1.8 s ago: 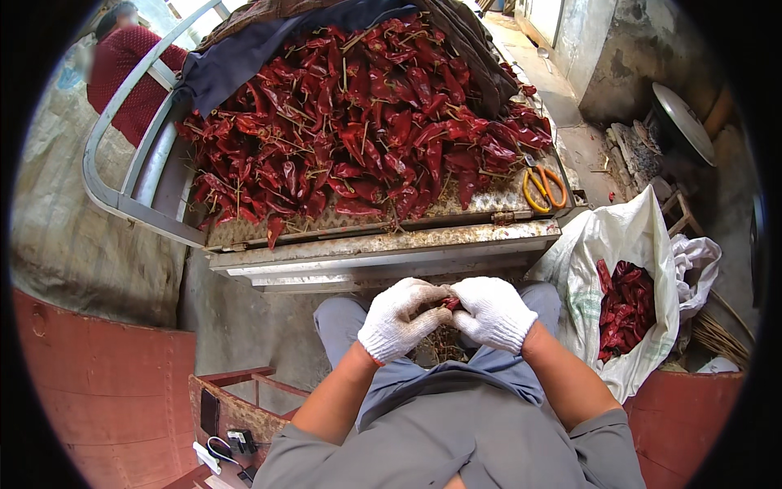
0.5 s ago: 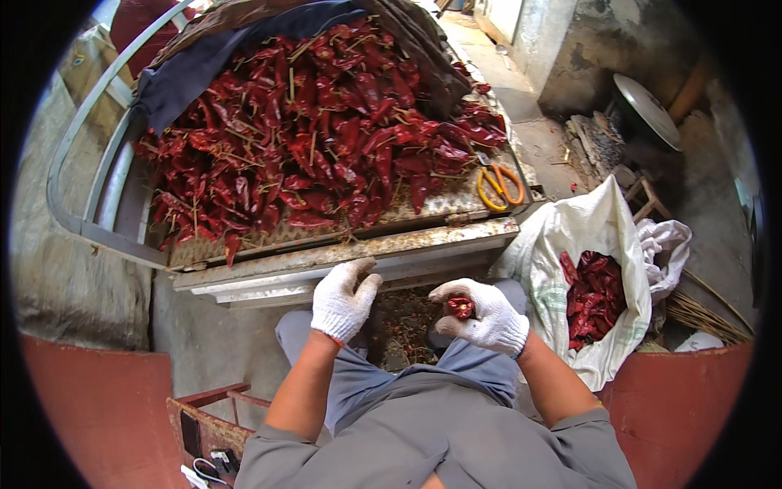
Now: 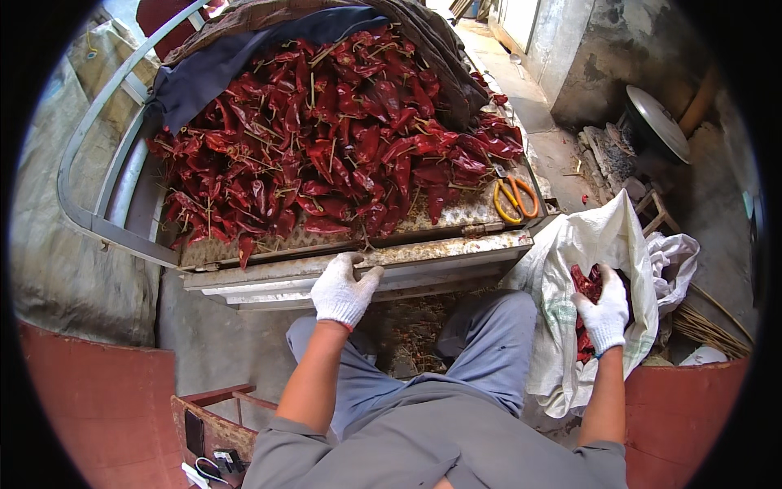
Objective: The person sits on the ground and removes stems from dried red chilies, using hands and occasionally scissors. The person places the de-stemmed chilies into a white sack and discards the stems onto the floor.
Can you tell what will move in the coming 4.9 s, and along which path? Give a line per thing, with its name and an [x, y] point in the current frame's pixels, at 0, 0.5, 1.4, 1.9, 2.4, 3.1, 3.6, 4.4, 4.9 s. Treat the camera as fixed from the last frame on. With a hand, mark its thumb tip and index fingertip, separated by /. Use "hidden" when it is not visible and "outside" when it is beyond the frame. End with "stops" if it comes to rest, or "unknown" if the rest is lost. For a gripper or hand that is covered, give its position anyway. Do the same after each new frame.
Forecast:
dried red chili: [374, 219] [364, 226] [418, 301] [424, 329] [422, 340] [453, 310] hidden hidden hidden
dried red chili: hidden hidden [370, 221] [370, 221] [370, 221] [371, 209] [429, 271] [431, 327] [527, 294]
left hand: [377, 270]/[356, 261] [355, 253]/[349, 254] [413, 307]/[412, 290] [416, 332]/[418, 321] [397, 323]/[395, 316] [365, 223]/[360, 214] [420, 298]/[414, 281] [420, 322]/[422, 318] [402, 309]/[387, 286]
right hand: [580, 295]/[596, 270] [460, 304]/[462, 286] [423, 311]/[419, 293] [418, 344]/[423, 332] [418, 346]/[409, 334] [438, 319]/[434, 306] [423, 277]/[415, 275] [413, 346]/[418, 329] [511, 304]/[516, 288]

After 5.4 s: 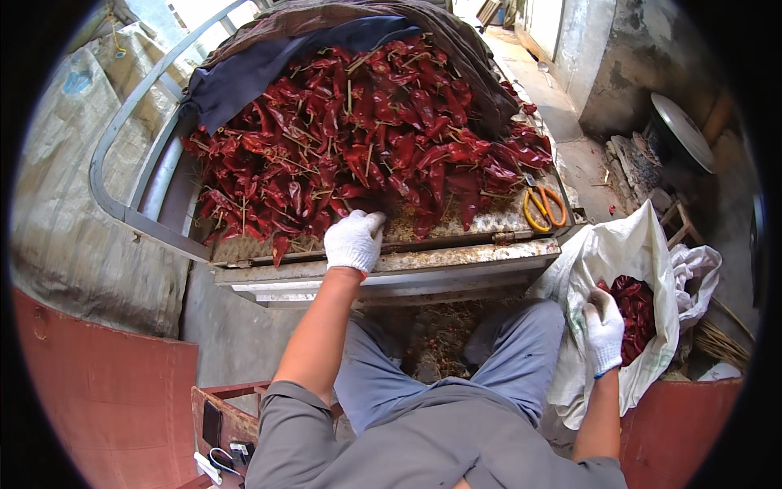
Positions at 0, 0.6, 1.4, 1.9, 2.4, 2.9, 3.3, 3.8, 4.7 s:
dried red chili: [365, 208] [458, 305] [460, 346] [482, 330] [479, 303] [462, 316] [462, 335] [592, 296] hidden
dried red chili: [425, 221] [425, 221] [425, 221] [425, 221] [423, 240] [451, 310] [449, 329] [587, 284] [594, 280]
long dried red chili: [362, 233] [362, 233] [362, 233] [362, 233] [362, 233] [362, 233] [362, 233] [362, 233] [469, 315]
left hand: [380, 228]/[380, 214] [437, 316]/[445, 305] [441, 330]/[446, 341] [416, 251]/[397, 234] [409, 261]/[404, 258] [440, 309]/[439, 299] [424, 308]/[431, 314] [375, 265]/[365, 251] [416, 272]/[407, 265]
right hand: [589, 308]/[596, 292] [462, 330]/[475, 282] [445, 366]/[452, 350] [464, 342]/[462, 332] [466, 309]/[461, 303] [440, 325]/[443, 305] [439, 344]/[441, 327] [572, 298]/[582, 278] [455, 328]/[460, 315]

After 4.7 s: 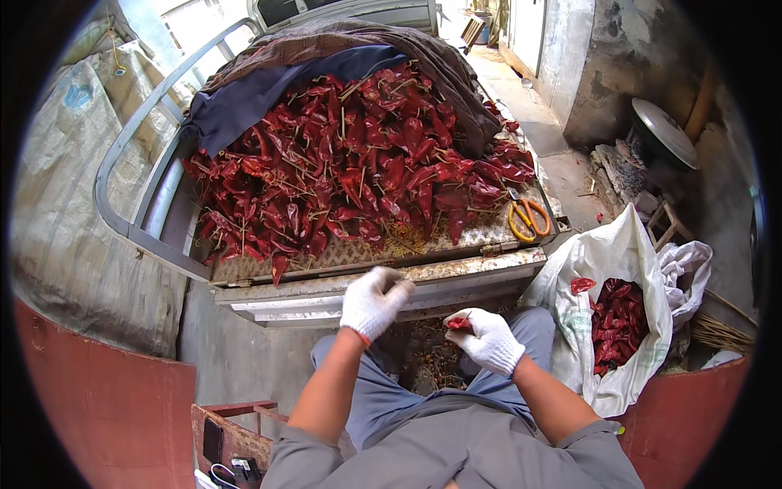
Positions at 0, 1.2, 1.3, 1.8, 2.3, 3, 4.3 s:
dried red chili: [371, 233] [441, 318] [444, 322] [448, 348] [594, 300] hidden hidden
dried red chili: hidden hidden hidden hidden hidden [441, 218] [483, 337]
left hand: [407, 287]/[398, 281] [434, 351]/[429, 340] [419, 332]/[422, 324] [418, 325]/[427, 336] [432, 288]/[423, 266] [420, 227]/[427, 215] [442, 325]/[443, 341]
right hand: [447, 338]/[451, 326] [429, 333]/[426, 320] [430, 343]/[429, 328] [429, 367]/[432, 349] [575, 308]/[585, 286] [527, 308]/[528, 295] [475, 346]/[474, 338]

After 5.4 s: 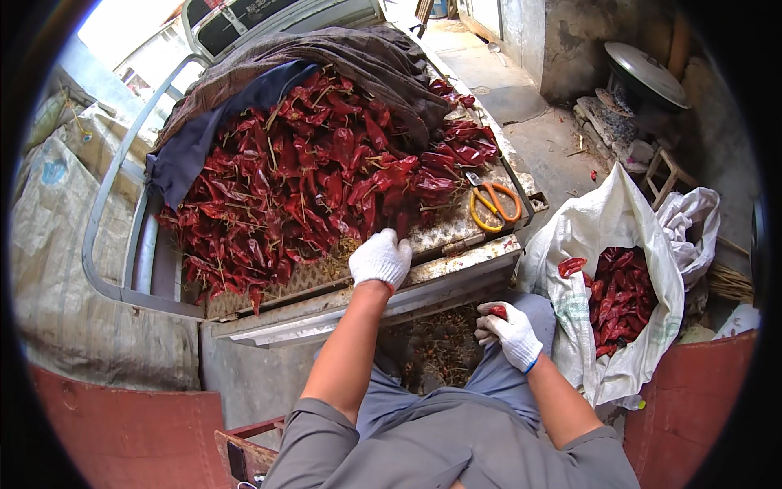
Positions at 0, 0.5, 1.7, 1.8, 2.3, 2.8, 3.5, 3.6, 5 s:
dried red chili: [571, 267] [571, 267] [571, 267] [571, 267] [581, 267] [582, 279] stops
dried red chili: [402, 225] [446, 303] [605, 289] [616, 284] hidden hidden hidden hidden hidden
dried red chili: hidden hidden hidden hidden hidden hidden hidden [441, 191] [455, 320]
left hand: [406, 239]/[390, 247] [442, 330]/[433, 321] [412, 337]/[412, 326] [416, 338]/[416, 328] [434, 349]/[434, 344] [435, 348]/[437, 340] [424, 248]/[430, 231] [423, 208]/[437, 186] [435, 328]/[437, 312]
right hand: [487, 319]/[481, 310] [434, 316]/[434, 305] [587, 300]/[604, 276] [606, 295]/[631, 267] [588, 272]/[592, 267] [544, 289]/[547, 283] [589, 288]/[596, 272] [572, 299]/[576, 285] [445, 332]/[440, 314]

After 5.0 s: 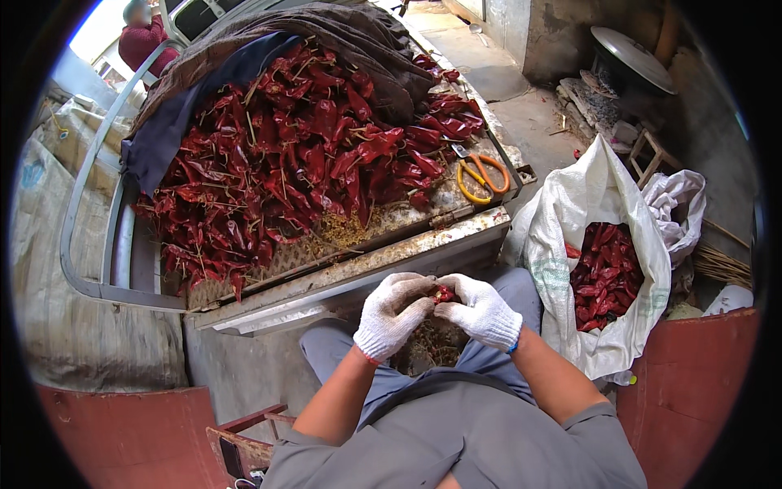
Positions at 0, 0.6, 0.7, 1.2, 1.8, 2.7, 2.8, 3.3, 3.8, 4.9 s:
orange and yellow handled scissors: [475, 169] [475, 169] [475, 169] [469, 172] [493, 197] [496, 301] [492, 322] [459, 340] [451, 345] [460, 347]
dried red chili: [445, 295] [434, 304] [419, 301] [398, 307] [415, 306] [426, 314] [428, 319] [404, 333] [395, 336] [386, 330]
left hand: [425, 304]/[426, 287] [434, 319]/[439, 290] [421, 311]/[428, 288] [402, 316]/[405, 296] [416, 320]/[423, 303] [425, 322]/[433, 317] [426, 328]/[435, 323] [409, 345]/[426, 350] [391, 349]/[417, 352] [389, 339]/[397, 322]
right hand: [435, 308]/[429, 290] [439, 319]/[437, 309] [440, 318]/[440, 303] [482, 186]/[488, 172] [503, 220]/[516, 215] [483, 327]/[485, 301] [482, 341]/[486, 311] [469, 368]/[473, 323] [475, 373]/[468, 331] [469, 375]/[478, 344]

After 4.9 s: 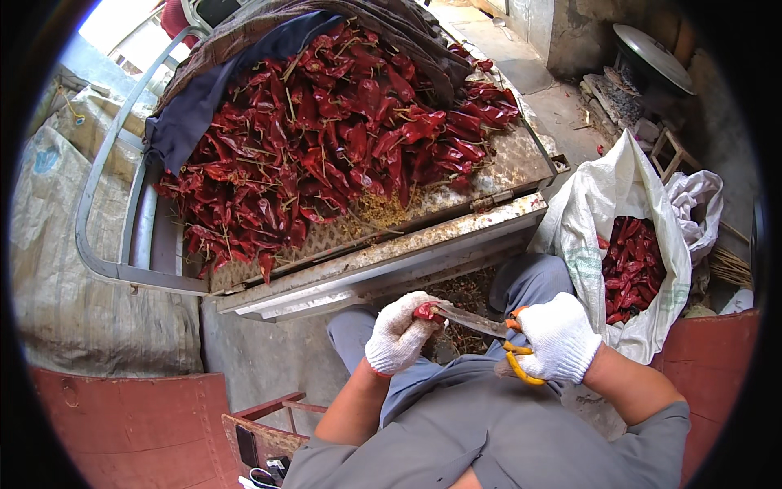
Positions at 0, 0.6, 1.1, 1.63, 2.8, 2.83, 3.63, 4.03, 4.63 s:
orange and yellow handled scissors: [501, 330] [501, 331] [501, 326] [496, 332] [495, 269] [496, 268] [509, 272] [493, 318] [480, 328]
dried red chili: [426, 312] [424, 314] [428, 314] [424, 321] [456, 309] [455, 314] [453, 307] [431, 315] [425, 320]
left hand: [430, 321]/[437, 304] [431, 323]/[437, 313] [432, 321]/[438, 317] [416, 330]/[429, 333] [468, 328]/[460, 272] [468, 326]/[465, 278] [452, 318]/[458, 295] [431, 322]/[439, 319] [421, 336]/[437, 327]
right hand: [507, 359]/[516, 329] [515, 359]/[533, 335] [509, 349]/[521, 329] [506, 353]/[521, 329] [464, 314]/[462, 298] [465, 314]/[464, 295] [466, 314]/[470, 299] [500, 341]/[505, 317] [491, 350]/[494, 321]

